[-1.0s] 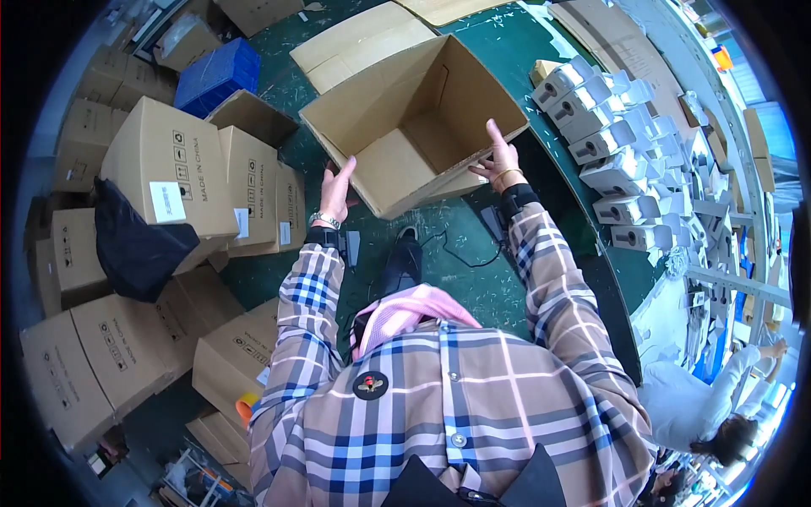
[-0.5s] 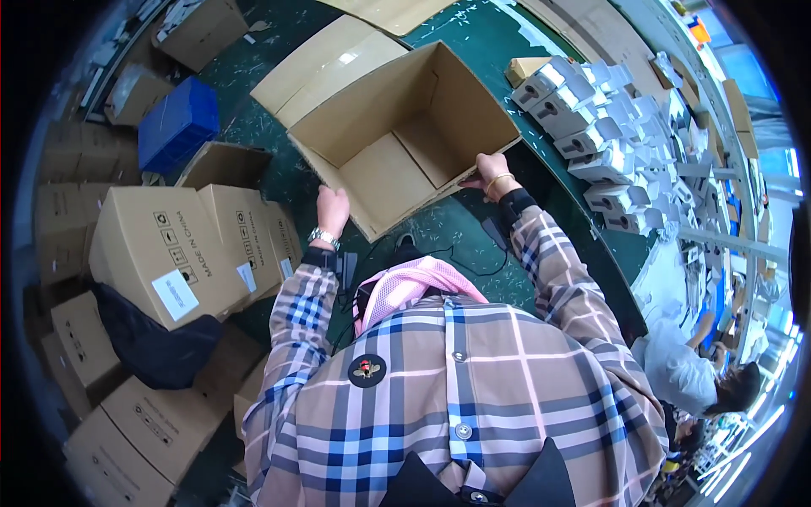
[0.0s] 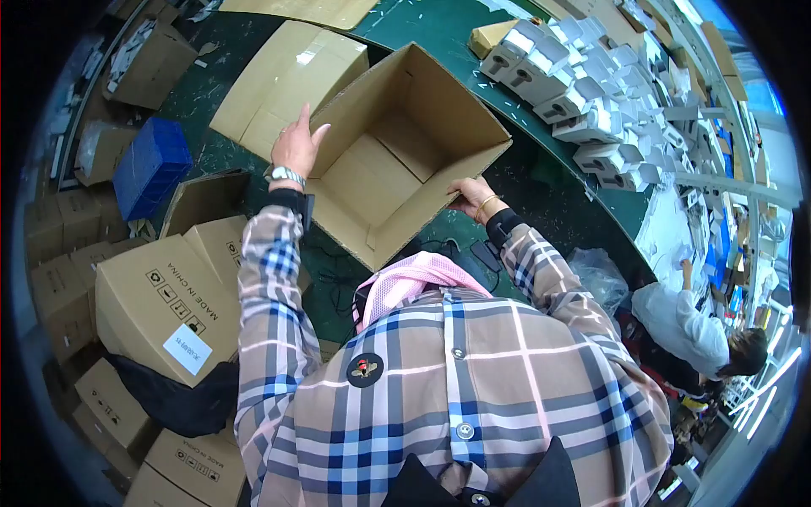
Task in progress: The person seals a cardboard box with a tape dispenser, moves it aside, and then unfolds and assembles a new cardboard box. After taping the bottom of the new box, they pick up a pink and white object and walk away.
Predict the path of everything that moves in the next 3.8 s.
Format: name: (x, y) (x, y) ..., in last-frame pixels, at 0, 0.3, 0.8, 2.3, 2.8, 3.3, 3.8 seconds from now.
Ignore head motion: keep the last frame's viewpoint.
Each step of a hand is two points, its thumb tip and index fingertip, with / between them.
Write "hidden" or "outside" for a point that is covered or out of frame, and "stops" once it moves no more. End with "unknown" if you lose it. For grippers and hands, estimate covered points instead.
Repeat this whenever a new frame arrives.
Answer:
large open cardboard box: (395, 155) (405, 148) (391, 149) (529, 199) (454, 167) (416, 176) (413, 177)
left hand: (324, 122)/(305, 109) (311, 111)/(299, 119) (303, 116)/(289, 118) (562, 197)/(564, 188) (489, 201)/(488, 189) (420, 241)/(417, 232) (408, 268)/(401, 258)
right hand: (448, 185)/(450, 176) (461, 201)/(460, 189) (445, 202)/(441, 213) (519, 372)/(516, 375) (507, 430)/(496, 436) (522, 418)/(513, 425) (546, 390)/(544, 389)

